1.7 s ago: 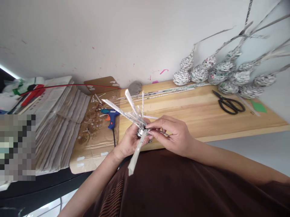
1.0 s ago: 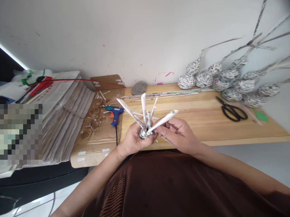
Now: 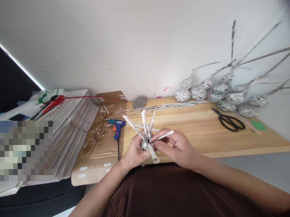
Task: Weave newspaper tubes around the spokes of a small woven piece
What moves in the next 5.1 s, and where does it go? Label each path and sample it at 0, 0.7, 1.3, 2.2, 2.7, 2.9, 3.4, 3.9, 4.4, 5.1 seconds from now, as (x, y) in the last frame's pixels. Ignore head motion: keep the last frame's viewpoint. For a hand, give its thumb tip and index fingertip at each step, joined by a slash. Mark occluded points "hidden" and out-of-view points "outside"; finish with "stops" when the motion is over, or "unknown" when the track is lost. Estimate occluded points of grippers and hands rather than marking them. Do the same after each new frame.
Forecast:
small woven newspaper piece with spokes: (146, 144) (149, 120) (143, 115) (143, 116) (143, 117) (143, 117) (143, 116) (142, 117) (144, 117) (146, 120)
left hand: (156, 147)/(153, 142) (157, 123)/(157, 119) (152, 117)/(149, 114) (151, 118)/(148, 115) (152, 120)/(150, 115) (151, 119)/(150, 114) (151, 119)/(149, 115) (153, 123)/(149, 117) (153, 122)/(150, 118) (155, 126)/(150, 121)
right hand: (154, 142)/(152, 142) (159, 109)/(160, 114) (149, 122)/(151, 116) (150, 120)/(148, 116) (144, 126)/(141, 124) (143, 122)/(142, 123) (150, 112)/(151, 111) (145, 123)/(146, 125) (149, 123)/(155, 130) (148, 122)/(158, 124)

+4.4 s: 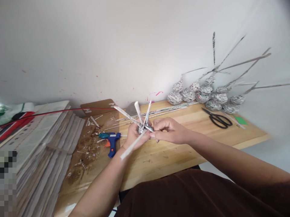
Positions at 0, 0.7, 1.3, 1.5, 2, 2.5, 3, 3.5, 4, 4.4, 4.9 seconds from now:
small woven newspaper piece with spokes: (143, 128) (146, 131) (145, 130) (145, 130) (146, 131) (146, 133) stops
right hand: (152, 136)/(159, 142) (149, 133)/(161, 134) (151, 128)/(146, 130) (152, 128)/(145, 129) (151, 126)/(147, 126) (152, 127)/(148, 126) (153, 131)/(151, 134) (153, 130)/(150, 132) (152, 130)/(149, 131) (153, 129)/(150, 131) (155, 131)/(150, 133)

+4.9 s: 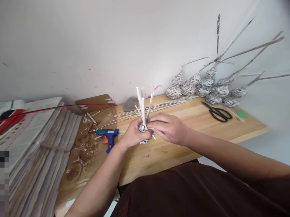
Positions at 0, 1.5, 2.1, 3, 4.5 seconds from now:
small woven newspaper piece with spokes: (144, 130) (142, 123) (142, 123) (140, 121) (139, 121)
left hand: (151, 131)/(151, 126) (145, 124)/(145, 118) (143, 122)/(144, 117) stops
right hand: (152, 127)/(147, 129) (146, 126)/(146, 122) (144, 122)/(143, 121) (145, 130)/(140, 130) (143, 124)/(140, 122)

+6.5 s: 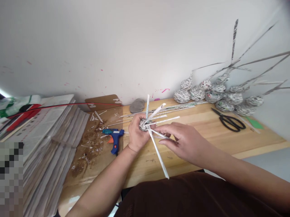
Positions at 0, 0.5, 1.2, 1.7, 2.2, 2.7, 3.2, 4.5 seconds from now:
small woven newspaper piece with spokes: (144, 125) (145, 125) (147, 126) (147, 126) (149, 126) (151, 127) (147, 125) (145, 125)
left hand: (152, 125)/(147, 119) (154, 127)/(149, 120) (154, 127)/(150, 121) (156, 127)/(151, 121) (159, 130)/(153, 125) (161, 131)/(154, 126) (158, 127)/(152, 122) (158, 126)/(151, 120)
right hand: (162, 139)/(154, 131) (167, 121)/(163, 123) (170, 128)/(168, 132) (161, 126)/(161, 128) (151, 119)/(154, 118) (152, 122)/(153, 126) (168, 141)/(168, 141) (165, 139)/(165, 138)

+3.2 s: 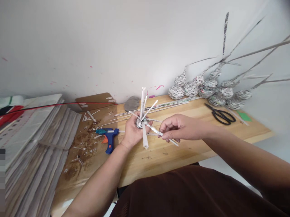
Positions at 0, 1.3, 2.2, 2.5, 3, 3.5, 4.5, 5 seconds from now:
small woven newspaper piece with spokes: (140, 123) (139, 122) (144, 125) (144, 125) (146, 129) (151, 131) stops
left hand: (152, 124)/(147, 120) (152, 123)/(145, 118) (152, 129)/(149, 123) (152, 128)/(149, 122) (155, 129)/(152, 124) (156, 131)/(155, 126) (152, 128)/(152, 123) (152, 127)/(153, 122)
right hand: (162, 138)/(163, 138) (159, 135)/(160, 134) (162, 139)/(155, 135) (162, 140)/(156, 135) (163, 138)/(158, 136) (160, 137)/(161, 138) (159, 137)/(160, 137) (156, 143)/(157, 138)

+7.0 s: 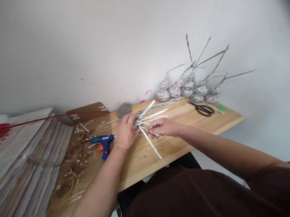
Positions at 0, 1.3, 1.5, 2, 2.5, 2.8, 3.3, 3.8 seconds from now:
small woven newspaper piece with spokes: (136, 124) (144, 126) (141, 125) (140, 125) (143, 128) (142, 127) (141, 126) (142, 130)
left hand: (138, 123)/(138, 118) (146, 126)/(146, 122) (144, 125)/(143, 120) (146, 126)/(144, 122) (149, 130)/(147, 128) (147, 129)/(146, 127) (147, 127)/(145, 124) (149, 130)/(148, 125)
right hand: (149, 133)/(149, 135) (149, 136)/(152, 137) (153, 136)/(149, 135) (146, 126)/(147, 129) (153, 126)/(153, 130) (152, 126)/(147, 130) (150, 126)/(148, 129) (144, 126)/(144, 128)

